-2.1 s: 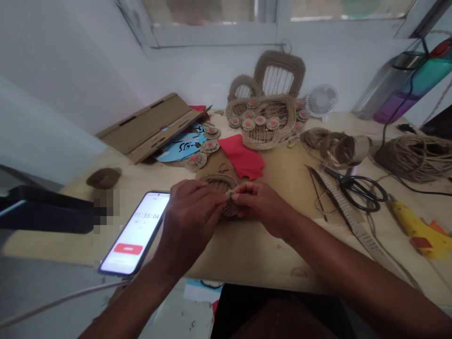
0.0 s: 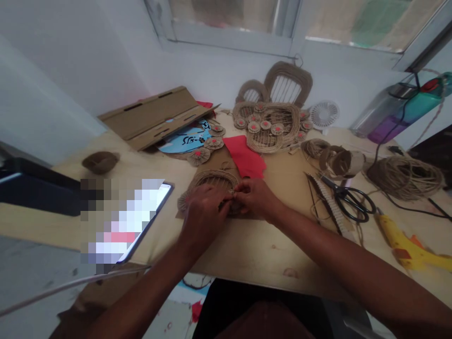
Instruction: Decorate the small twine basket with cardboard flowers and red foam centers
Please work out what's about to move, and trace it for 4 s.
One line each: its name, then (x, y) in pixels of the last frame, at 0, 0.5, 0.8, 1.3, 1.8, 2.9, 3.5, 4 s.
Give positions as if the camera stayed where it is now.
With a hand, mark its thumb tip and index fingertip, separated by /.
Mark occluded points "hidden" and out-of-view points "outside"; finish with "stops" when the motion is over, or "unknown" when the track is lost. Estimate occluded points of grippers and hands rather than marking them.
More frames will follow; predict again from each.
left hand: (226, 198)/(232, 200) (221, 199)/(235, 199) (220, 199)/(234, 199) (215, 196)/(229, 195) unknown

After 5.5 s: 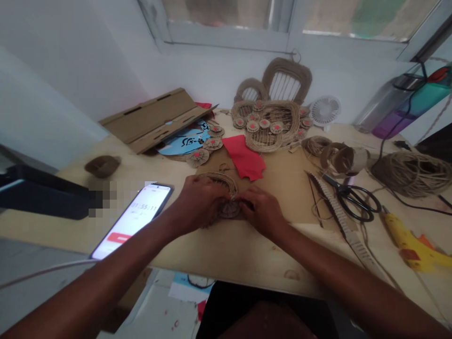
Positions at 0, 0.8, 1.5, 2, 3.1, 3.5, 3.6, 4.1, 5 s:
left hand: (219, 199)/(230, 205) (219, 203)/(227, 209) (216, 213)/(230, 205) (220, 212)/(230, 206) (211, 207)/(232, 205) (205, 206)/(226, 201) (206, 208)/(226, 202) (211, 217)/(232, 205) (226, 219)/(240, 203)
right hand: (241, 203)/(234, 202) (237, 212)/(230, 207) (249, 205)/(243, 208) (249, 204)/(242, 204) (275, 219)/(262, 214) (305, 242)/(293, 234) (305, 245)/(294, 236) (298, 247)/(287, 241) (281, 244)/(270, 240)

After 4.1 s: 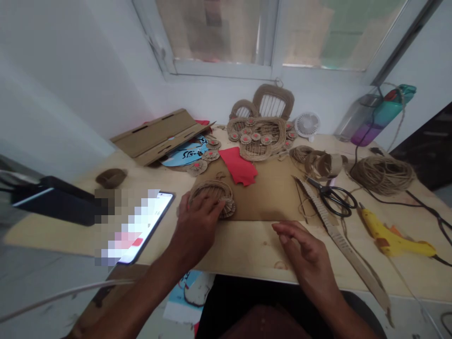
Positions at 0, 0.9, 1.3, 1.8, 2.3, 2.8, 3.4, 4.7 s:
red foam sheet: (239, 167) (239, 167) (239, 167) (239, 167) (239, 167) (239, 167) (239, 167) (240, 203)
left hand: (209, 216)/(227, 206) (222, 218)/(234, 204) (229, 221)/(234, 212) (233, 220)/(234, 219) (231, 225)/(235, 214) (231, 224)/(236, 214) (222, 230)/(232, 221) (227, 228)/(234, 216)
right hand: (282, 235)/(272, 230) (268, 234)/(259, 232) (261, 235)/(254, 232) (255, 224)/(249, 221) (241, 208)/(235, 207) (240, 207)/(232, 206) (256, 186)/(251, 182) (259, 224)/(259, 211)

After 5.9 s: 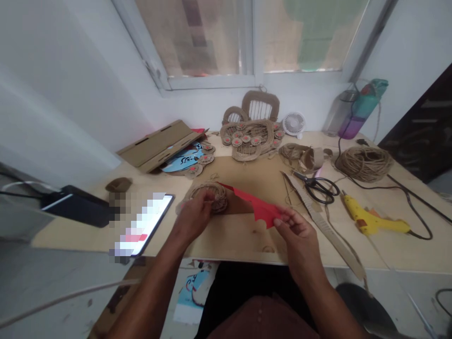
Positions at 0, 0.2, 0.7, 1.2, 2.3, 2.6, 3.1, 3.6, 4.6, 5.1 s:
red foam sheet: (258, 207) (258, 206) (255, 222) (240, 202) (243, 181) (267, 181) (284, 170) (249, 182) (237, 181) (234, 183)
black scissors: (316, 186) (316, 186) (316, 186) (315, 186) (332, 193) (338, 201) (373, 222) (311, 247) (281, 234) (277, 234)
left hand: (208, 203)/(215, 201) (210, 204)/(214, 205) (258, 231)/(262, 227) (247, 216)/(245, 213) (251, 195)/(248, 193) (275, 195)/(269, 195) (290, 178)/(286, 179) (255, 193)/(256, 191) (262, 197)/(256, 199) (255, 193)/(249, 196)
right hand: (272, 219)/(275, 208) (274, 217)/(277, 208) (272, 255)/(267, 237) (323, 190)/(318, 186) (321, 196)/(319, 183) (333, 196)/(321, 196) (371, 212)/(347, 212) (309, 242)/(290, 229) (269, 227)/(268, 238) (264, 229)/(259, 219)

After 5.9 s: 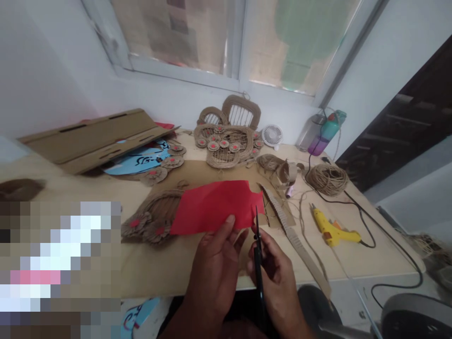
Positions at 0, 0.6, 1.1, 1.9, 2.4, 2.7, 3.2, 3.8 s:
red foam sheet: (217, 207) (220, 234) (225, 274) outside outside outside outside outside
black scissors: (258, 259) (285, 251) (280, 271) outside outside outside outside outside
left hand: (237, 217)/(229, 223) (247, 245)/(244, 246) unknown
right hand: (241, 263)/(251, 232) (259, 241)/(270, 218) (250, 292)/(240, 251) outside/(222, 325) outside/(206, 318) outside/(208, 307) outside/(216, 304) outside/(213, 306)

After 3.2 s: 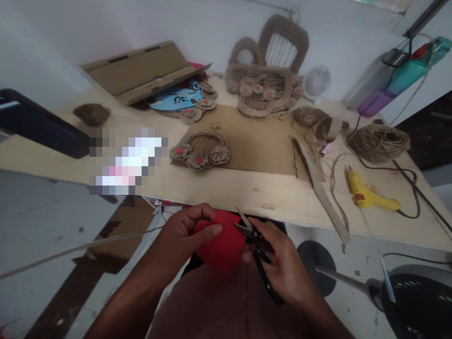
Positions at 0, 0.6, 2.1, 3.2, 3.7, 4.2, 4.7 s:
red foam sheet: (220, 244) (224, 245) (228, 246) (224, 249) (220, 250) (216, 251) (215, 253)
black scissors: (256, 249) (255, 250) (257, 258) (260, 264) (260, 266) (262, 270) (265, 275)
left hand: (226, 226)/(216, 226) (229, 231)/(219, 230) (230, 234)/(223, 236) (231, 236)/(222, 234) (229, 237)/(226, 238) (227, 238)/(232, 235) (225, 241)/(230, 242)
right hand: (242, 253)/(243, 220) (240, 255)/(241, 220) (237, 260)/(230, 234) (240, 265)/(228, 247) (238, 273)/(229, 255) (239, 278)/(230, 263) (240, 278)/(230, 260)

